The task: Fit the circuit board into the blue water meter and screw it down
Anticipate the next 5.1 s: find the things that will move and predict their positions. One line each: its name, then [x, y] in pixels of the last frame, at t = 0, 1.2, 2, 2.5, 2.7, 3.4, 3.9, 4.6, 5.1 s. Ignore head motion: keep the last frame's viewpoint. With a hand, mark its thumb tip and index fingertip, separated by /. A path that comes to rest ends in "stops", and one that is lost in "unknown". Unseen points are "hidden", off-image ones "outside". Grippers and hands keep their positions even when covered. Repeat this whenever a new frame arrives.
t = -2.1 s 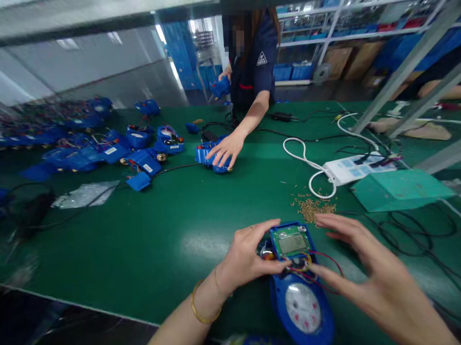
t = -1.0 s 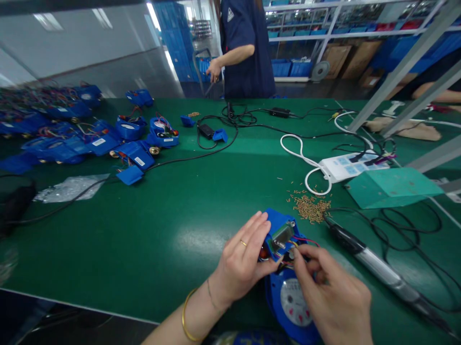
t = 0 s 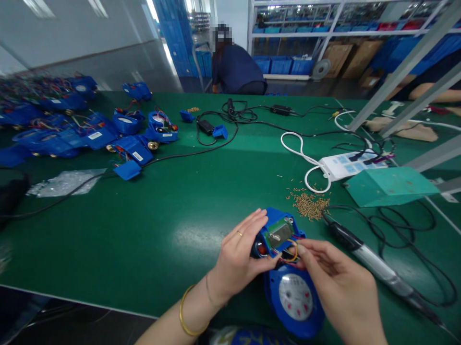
left hand: [279, 253]/[271, 221] [281, 253]/[278, 222] [280, 252]/[271, 217] [276, 250]/[266, 213] [275, 251]/[265, 216] [276, 246]/[263, 217] [275, 248]/[263, 219] [294, 267]/[282, 222] [302, 258]/[284, 224]
right hand: [296, 248]/[292, 244] [293, 248]/[287, 257] [293, 247]/[290, 261] [292, 251]/[286, 249] [292, 250]/[287, 246] [291, 245]/[302, 244] [286, 250]/[285, 250] [288, 249]/[286, 259] [287, 253]/[285, 259]

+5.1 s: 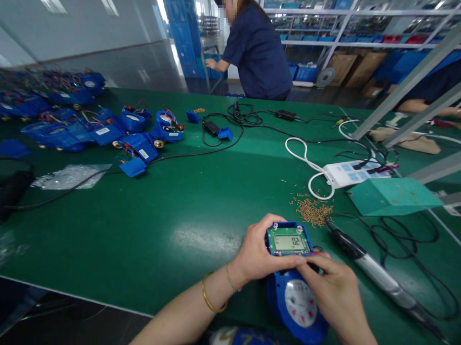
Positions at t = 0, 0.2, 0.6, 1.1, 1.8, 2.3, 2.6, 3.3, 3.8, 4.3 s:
blue water meter: [295, 284] [295, 284] [296, 281] [297, 282] [297, 279] [298, 280] [298, 280] [301, 280] [303, 281] [305, 284]
green circuit board with LCD: [288, 241] [288, 242] [285, 241] [289, 246] [288, 243] [290, 245] [289, 246] [286, 240] [284, 237] [290, 251]
left hand: [309, 263]/[291, 229] [309, 264]/[290, 230] [308, 265]/[291, 227] [310, 273]/[298, 228] [308, 270]/[295, 226] [310, 273]/[297, 228] [311, 275]/[298, 228] [309, 265]/[290, 227] [305, 259]/[287, 224] [306, 286]/[297, 236]
right hand: [292, 257]/[290, 263] [294, 255]/[290, 263] [333, 267]/[335, 254] [323, 249]/[324, 267] [314, 248]/[319, 262] [316, 253]/[321, 266] [314, 250]/[323, 266] [305, 247]/[308, 262] [300, 261]/[295, 246] [308, 254]/[298, 266]

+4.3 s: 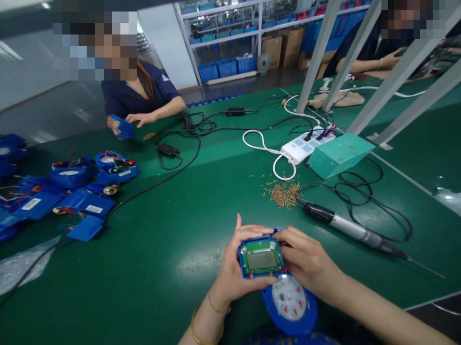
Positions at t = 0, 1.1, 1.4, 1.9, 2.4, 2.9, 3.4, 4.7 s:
green circuit board with LCD: [261, 259] [277, 271] [277, 274] [271, 260] [267, 258] [268, 257] [268, 256] [272, 259]
left hand: [283, 289]/[265, 239] [292, 296]/[273, 251] [293, 297]/[272, 253] [292, 276]/[265, 241] [288, 276]/[262, 243] [291, 276]/[264, 242] [288, 270]/[263, 240] [295, 276]/[267, 243]
right hand: [282, 249]/[278, 265] [281, 261]/[268, 264] [278, 261]/[267, 265] [280, 269]/[264, 265] [279, 262]/[264, 257] [293, 262]/[281, 257] [299, 253]/[289, 247] [293, 273]/[284, 247]

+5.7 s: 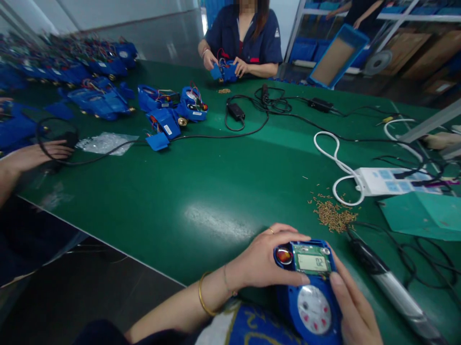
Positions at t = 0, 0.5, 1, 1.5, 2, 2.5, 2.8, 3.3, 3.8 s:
blue water meter: [308, 290] [303, 279] [305, 272] [307, 283] [308, 285] [308, 287] [311, 289] stops
green circuit board with LCD: [313, 261] [308, 258] [312, 264] [315, 263] [319, 266] [319, 267] [322, 268] stops
left hand: [316, 291]/[313, 241] [311, 291]/[304, 244] [314, 298]/[311, 248] [315, 294]/[316, 247] [315, 291]/[305, 240] stops

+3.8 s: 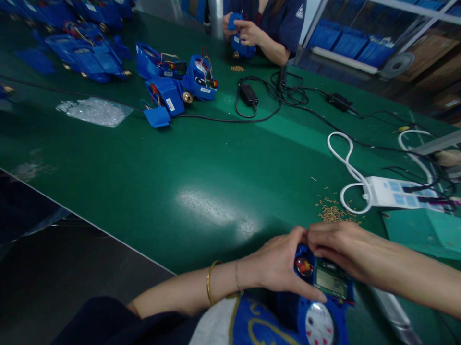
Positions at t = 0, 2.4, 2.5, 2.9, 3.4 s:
left hand: [328, 307]/[312, 249] [328, 305]/[323, 257] [329, 306]/[322, 256] [328, 308]/[321, 257] [335, 316]/[331, 260]

